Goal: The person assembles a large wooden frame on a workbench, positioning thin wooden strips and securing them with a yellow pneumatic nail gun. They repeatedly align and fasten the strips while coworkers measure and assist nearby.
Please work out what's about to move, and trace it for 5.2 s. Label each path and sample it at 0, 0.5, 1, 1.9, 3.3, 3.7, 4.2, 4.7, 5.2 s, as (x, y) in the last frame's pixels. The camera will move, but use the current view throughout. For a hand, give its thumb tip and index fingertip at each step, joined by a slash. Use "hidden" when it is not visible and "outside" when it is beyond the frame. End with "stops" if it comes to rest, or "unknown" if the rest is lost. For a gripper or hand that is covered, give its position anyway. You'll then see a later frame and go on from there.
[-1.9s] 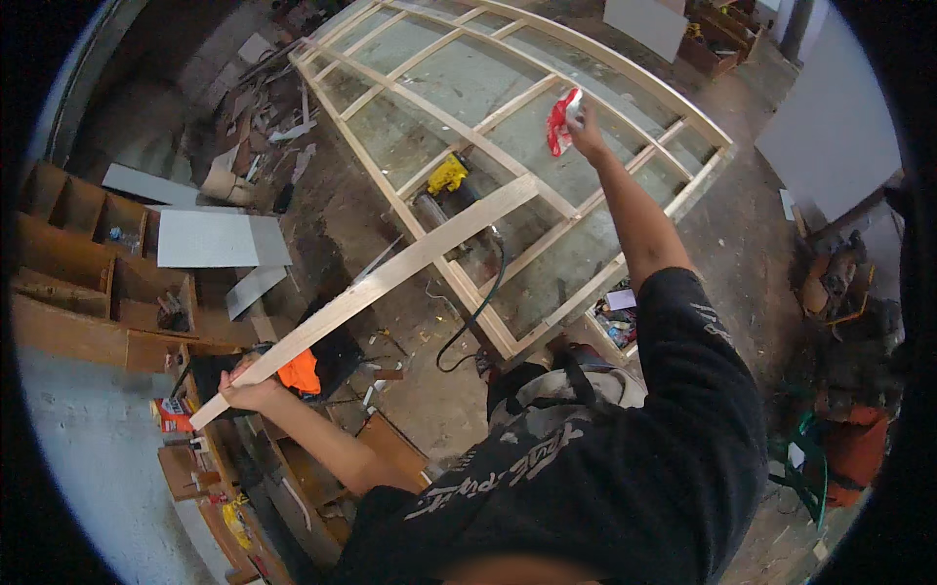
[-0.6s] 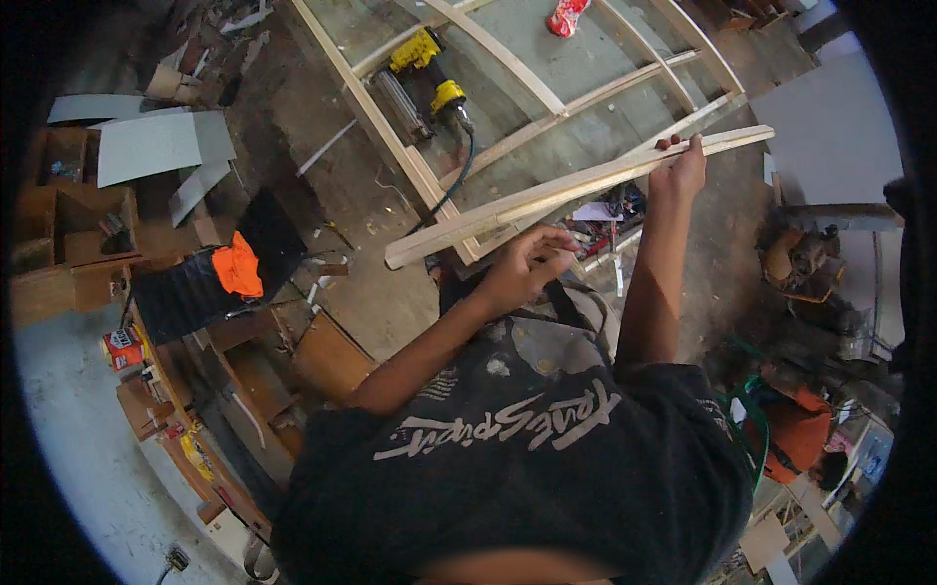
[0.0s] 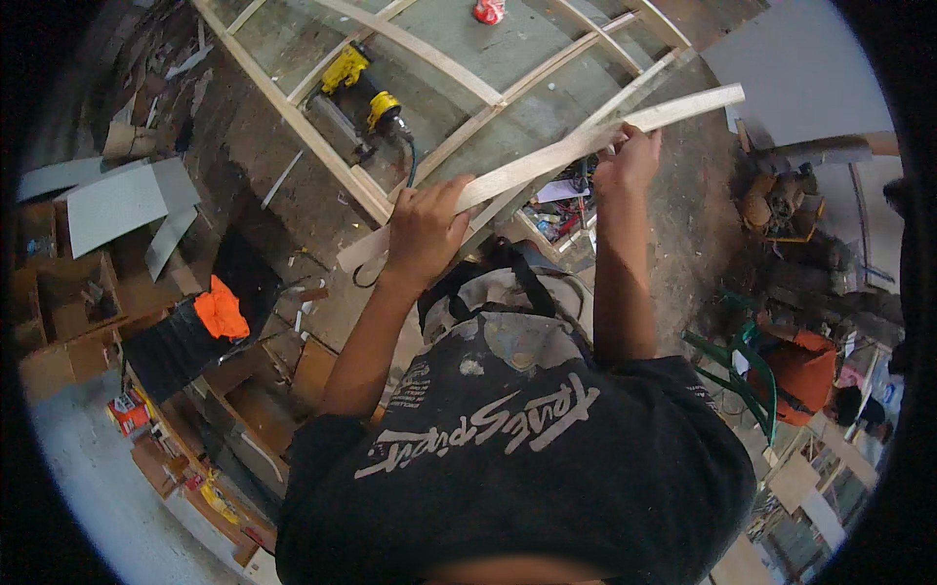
long pale wooden strip: (553, 156) (568, 139) (565, 141) (560, 145) (540, 163) (534, 165) (539, 159) (552, 143) (560, 142)
left hand: (469, 218)/(471, 180) (484, 228)/(484, 192) (471, 242)/(475, 210) (477, 234)/(479, 205) (438, 265)/(427, 256) (442, 261)/(425, 245) (436, 265)/(434, 242) (435, 262)/(436, 241) (442, 260)/(443, 238)
right hand: (626, 123)/(640, 115) (591, 106)/(600, 107) (599, 98)/(617, 101) (600, 97)/(614, 101) (603, 94)/(614, 94) (601, 96)/(615, 97) (597, 98)/(608, 98) (588, 100)/(601, 103) (589, 98)/(601, 104)

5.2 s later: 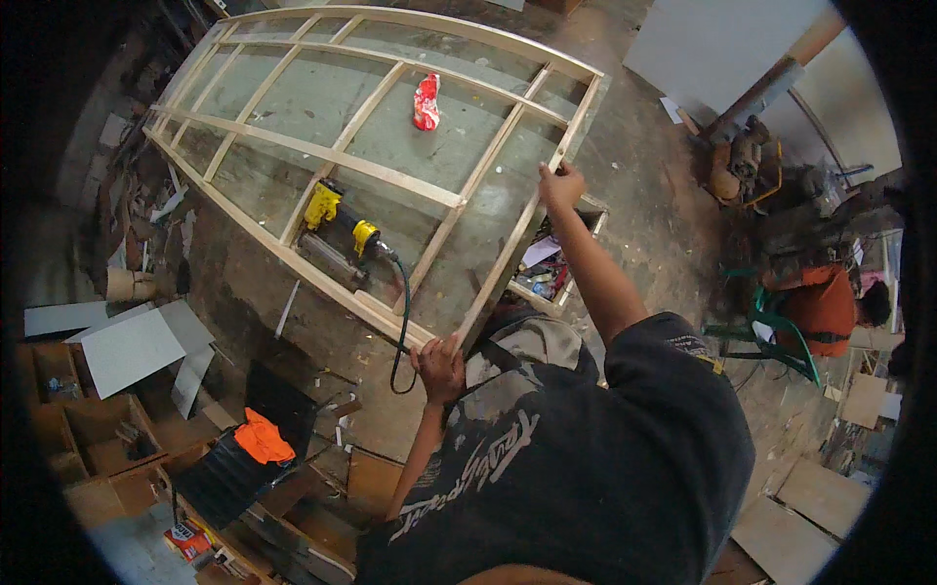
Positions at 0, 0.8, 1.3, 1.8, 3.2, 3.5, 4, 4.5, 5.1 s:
left hand: (459, 353)/(454, 335) (448, 374)/(444, 355) (451, 374)/(445, 353) (451, 369)/(444, 351) (457, 357)/(447, 346) (454, 358)/(447, 347) (460, 358)/(427, 352) (451, 368)/(428, 356) (450, 369)/(436, 363)
right hand: (540, 165)/(553, 164) (582, 91)/(594, 72) (583, 93)/(592, 72) (583, 92)/(593, 71) (584, 83)/(595, 62) (577, 84)/(598, 65) (583, 82)/(599, 66) stops

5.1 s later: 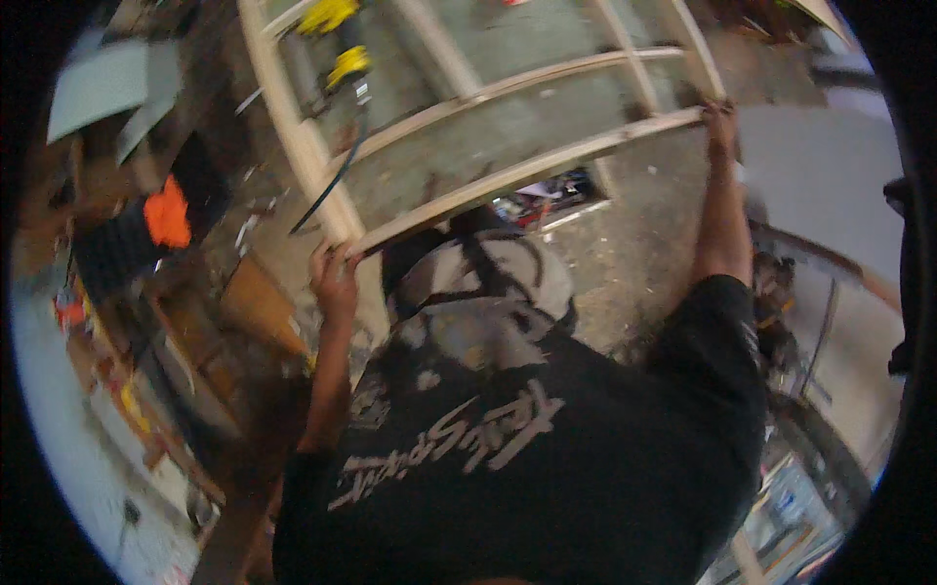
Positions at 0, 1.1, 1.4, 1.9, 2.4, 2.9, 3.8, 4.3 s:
left hand: (357, 256)/(347, 242) (342, 251)/(300, 230) (339, 250)/(316, 234) (339, 250)/(323, 236) (342, 249)/(324, 236) (344, 248)/(327, 236) (349, 245)/(329, 229) (345, 251)/(327, 236)

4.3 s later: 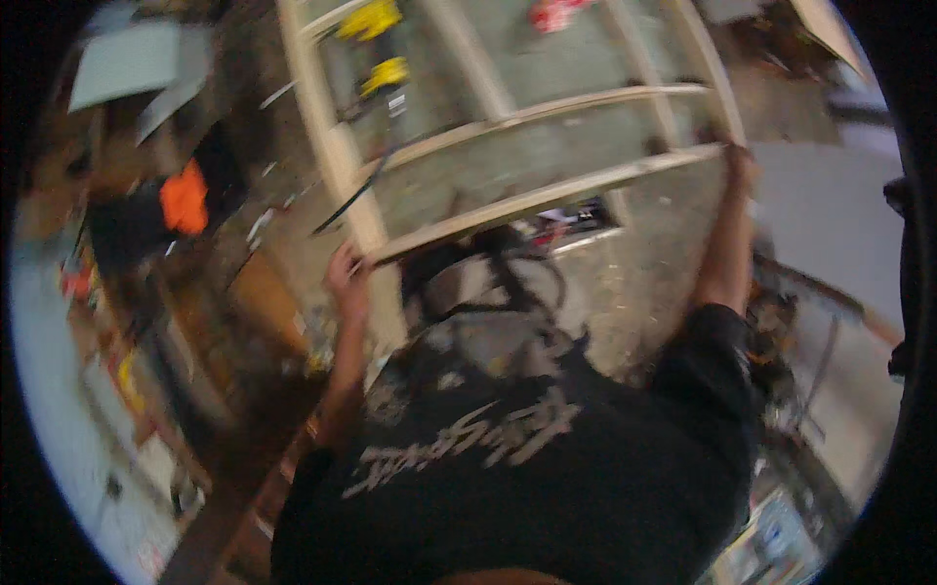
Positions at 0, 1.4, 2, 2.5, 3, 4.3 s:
left hand: (368, 255)/(351, 239) (364, 259)/(343, 241) (364, 264)/(345, 245) (359, 263)/(339, 247) (369, 264)/(343, 250) (384, 266)/(377, 250)

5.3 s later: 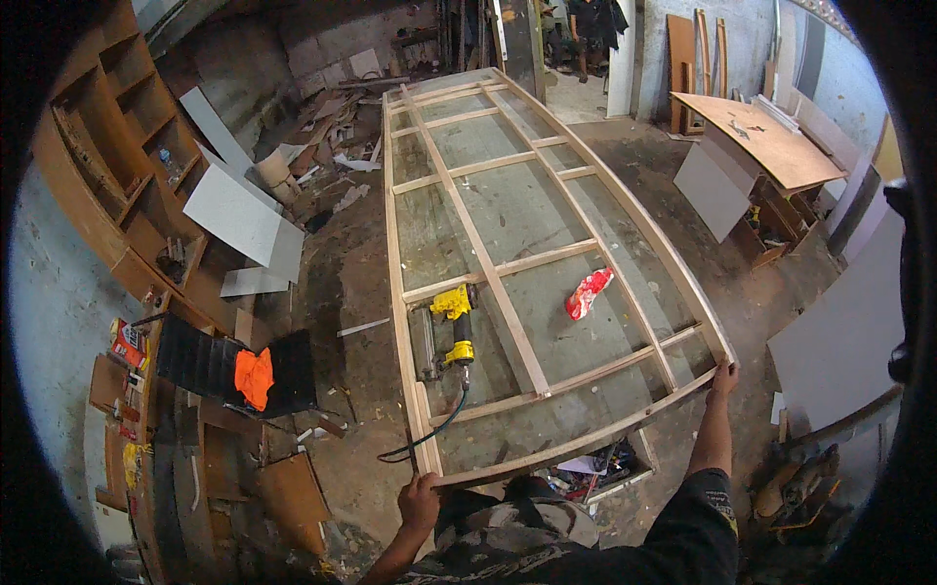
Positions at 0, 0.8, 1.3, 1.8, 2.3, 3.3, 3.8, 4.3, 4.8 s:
long pale wooden strip: (602, 434) (597, 433) (597, 434) (599, 433) (591, 440) (571, 438) (572, 437) (533, 453) (533, 453)
yellow pneumatic nail gun: (454, 326) (454, 326) (454, 326) (454, 326) (454, 326) (454, 326) (454, 323) (474, 322) (412, 487)
left hand: (437, 489)/(433, 477) (433, 488)/(434, 476) (434, 489)/(436, 476) (433, 488)/(438, 476) (433, 491)/(433, 478) (431, 489)/(436, 476) (434, 495)/(433, 470) (397, 491)/(411, 467) (327, 473)/(336, 472)
right hand: (726, 355)/(724, 357) (725, 354)/(725, 353) (725, 354)/(725, 353) (727, 353)/(727, 352) (726, 361)/(734, 364) (479, 410)/(491, 379) (452, 329)/(485, 318) (474, 326)/(495, 321) (407, 496)/(438, 491)

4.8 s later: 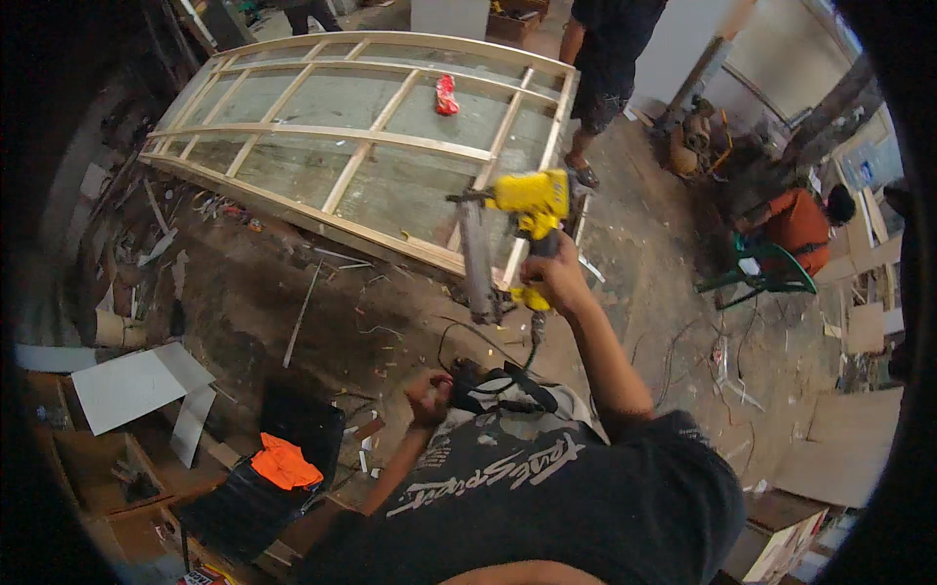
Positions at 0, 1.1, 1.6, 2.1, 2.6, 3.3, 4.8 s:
long pale wooden strip: (549, 154) (551, 175) (548, 171) (546, 168) (549, 167) (545, 171) (547, 175)
yellow pneumatic nail gun: (527, 231) (608, 432) (594, 426) stops
left hand: (445, 383)/(446, 377) (514, 281)/(504, 260) (513, 282)/(504, 258) (516, 283)/(503, 262) stops
right hand: (525, 265)/(532, 240) (579, 446)/(600, 437) (568, 438)/(587, 428) (570, 437)/(595, 427) stops

